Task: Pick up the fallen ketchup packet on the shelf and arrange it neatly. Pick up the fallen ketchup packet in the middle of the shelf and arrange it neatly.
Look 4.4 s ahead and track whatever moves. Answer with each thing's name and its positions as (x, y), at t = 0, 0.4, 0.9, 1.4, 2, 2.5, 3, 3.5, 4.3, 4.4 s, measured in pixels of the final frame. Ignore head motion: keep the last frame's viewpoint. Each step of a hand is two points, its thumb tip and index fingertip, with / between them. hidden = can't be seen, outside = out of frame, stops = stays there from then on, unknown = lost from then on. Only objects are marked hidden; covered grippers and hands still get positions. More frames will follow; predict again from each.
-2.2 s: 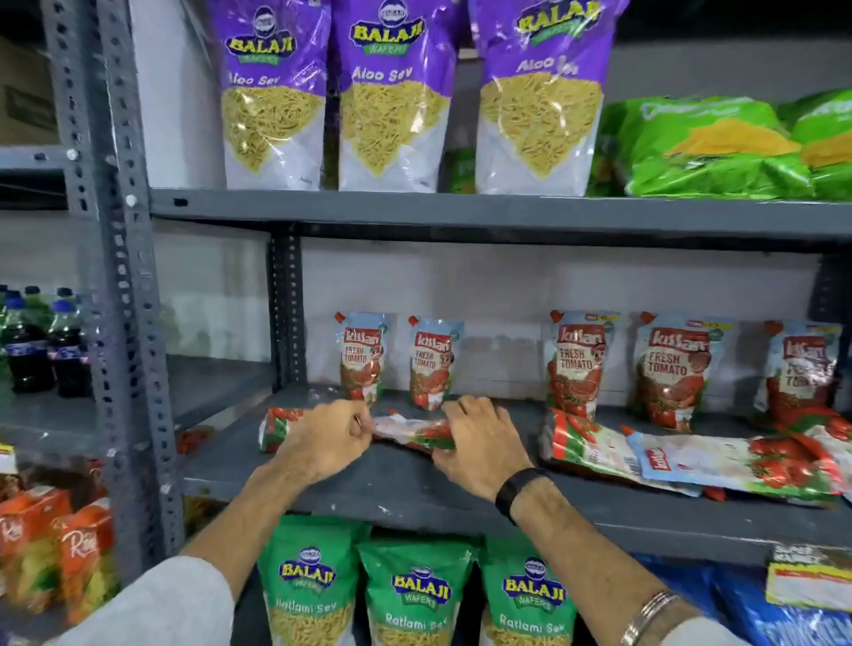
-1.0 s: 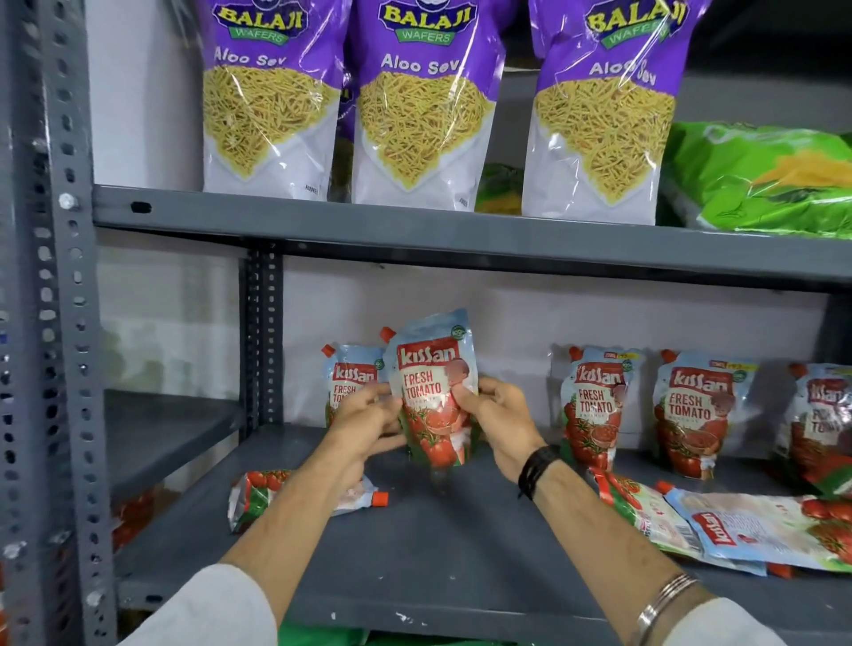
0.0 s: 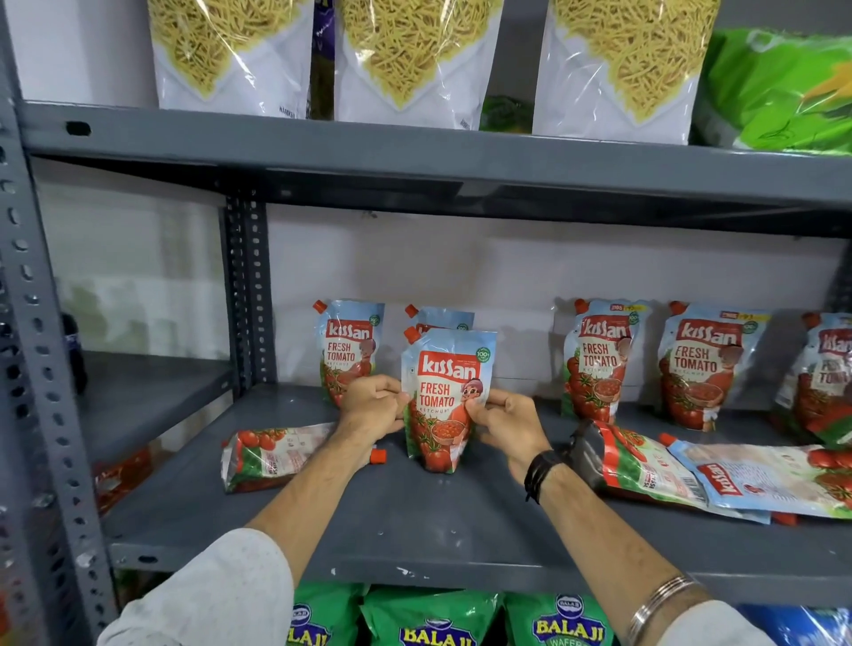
small Kissan ketchup pouch: (290, 454) (290, 454) (318, 453) (292, 395) (305, 355) (312, 396) stops
left hand: (404, 399)/(409, 394) (345, 396)/(372, 389) (333, 484)/(321, 454) (291, 358)/(291, 381) (276, 341)/(290, 336) (281, 385)/(295, 381) (282, 385)/(295, 383) (302, 421)/(291, 431) (651, 479)/(645, 464) (663, 489)/(658, 460)
right hand: (468, 402)/(462, 396) (484, 365)/(484, 394) (367, 443)/(372, 460) (338, 419)/(342, 436) (330, 371)/(339, 359) (332, 411)/(338, 397) (331, 412)/(338, 400) (356, 430)/(370, 434) (643, 425)/(645, 431) (659, 422)/(656, 430)

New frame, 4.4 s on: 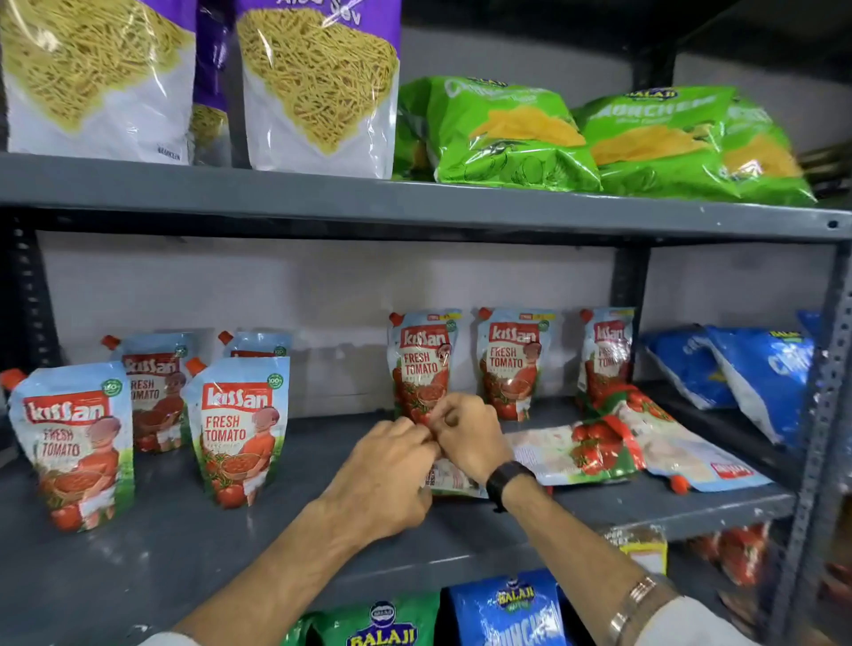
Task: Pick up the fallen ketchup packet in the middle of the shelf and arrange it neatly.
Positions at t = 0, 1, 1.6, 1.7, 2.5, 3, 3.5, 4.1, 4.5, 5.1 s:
large Kissan ketchup pouch: (453, 477) (466, 430) (450, 366) (449, 363) (437, 402) (440, 404) stops
large Kissan ketchup pouch: (566, 453) (566, 453) (566, 453) (566, 453) (566, 453) (566, 453) (566, 453) (545, 424) (527, 404) (543, 374)
left hand: (428, 484)/(431, 457) (452, 393)/(449, 415) (410, 362)/(428, 366) (413, 359)/(430, 363) (397, 371)/(412, 376) (403, 379)/(415, 383) (448, 432)/(449, 464) (525, 458)/(533, 464) (506, 421)/(511, 421) (508, 349)/(524, 357)
right hand: (437, 421)/(430, 429) (479, 424)/(497, 470) (479, 396)/(471, 385) (473, 391)/(467, 378) (464, 429)/(457, 409) (464, 434)/(454, 411) (520, 453)/(508, 440) (534, 410)/(532, 413) (571, 356)/(566, 369) (597, 350)/(595, 347)

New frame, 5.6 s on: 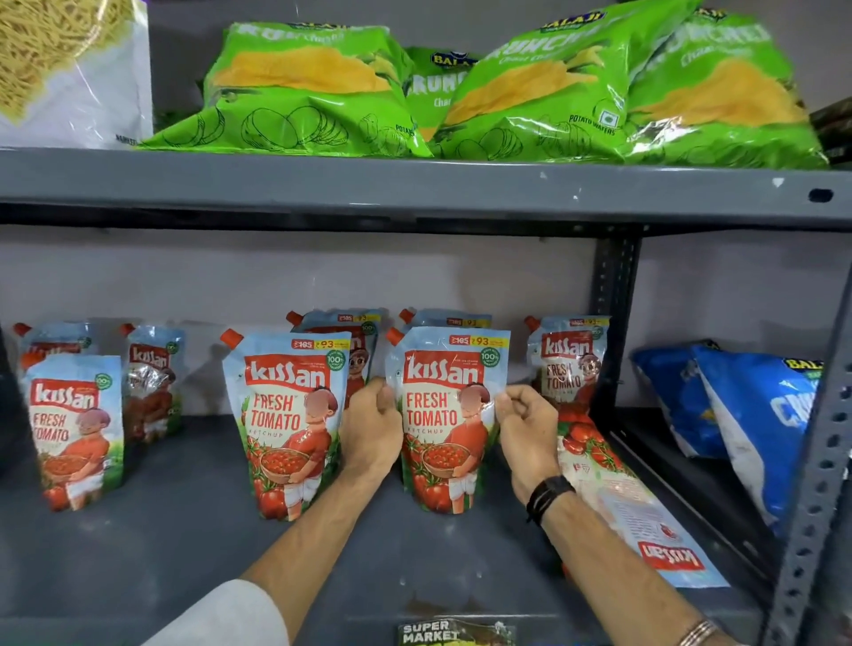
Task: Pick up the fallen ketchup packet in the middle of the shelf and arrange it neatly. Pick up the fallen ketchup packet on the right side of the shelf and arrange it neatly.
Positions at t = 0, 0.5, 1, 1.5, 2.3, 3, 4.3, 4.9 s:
large Kissan ketchup pouch: (632, 513) (632, 513) (592, 493) (584, 491) (594, 432) (597, 404) (593, 416) (599, 420)
left hand: (383, 387)/(399, 406) (416, 444)/(414, 453) (531, 517)/(573, 491) (515, 525)/(559, 473) (549, 394)/(551, 426) (556, 348)/(575, 374) (543, 472)/(547, 456) (425, 479)/(387, 440)
right hand: (502, 401)/(490, 402) (543, 440)/(528, 423) (661, 521)/(673, 491) (670, 512)/(643, 514) (659, 377)/(650, 386) (662, 361)/(652, 361) (655, 483)/(648, 482) (477, 476)/(499, 438)

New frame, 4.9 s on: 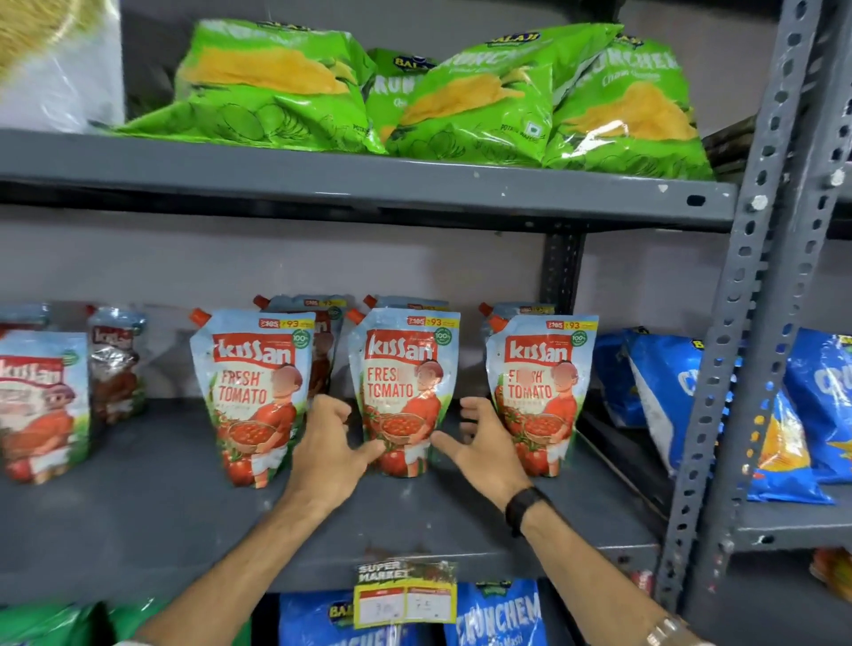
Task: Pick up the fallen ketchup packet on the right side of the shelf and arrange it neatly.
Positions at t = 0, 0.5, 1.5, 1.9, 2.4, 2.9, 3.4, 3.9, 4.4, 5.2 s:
large Kissan ketchup pouch: (253, 394) (253, 394) (256, 396) (272, 395) (286, 392) stops
large Kissan ketchup pouch: (403, 389) (412, 391) (432, 392) stops
left hand: (382, 447)/(348, 412) (402, 463)/(382, 421) (223, 477)/(207, 414) (248, 461)/(243, 422) (265, 454)/(256, 418) (156, 460)/(137, 466) (1, 472)/outside (7, 466)/(9, 433) outside outside
right hand: (429, 443)/(450, 410) (417, 460)/(431, 426) (250, 463)/(282, 422) (266, 454)/(287, 418) (281, 449)/(309, 416) (227, 437)/(243, 444) (25, 467)/(76, 430) (21, 458)/(57, 431) outside outside

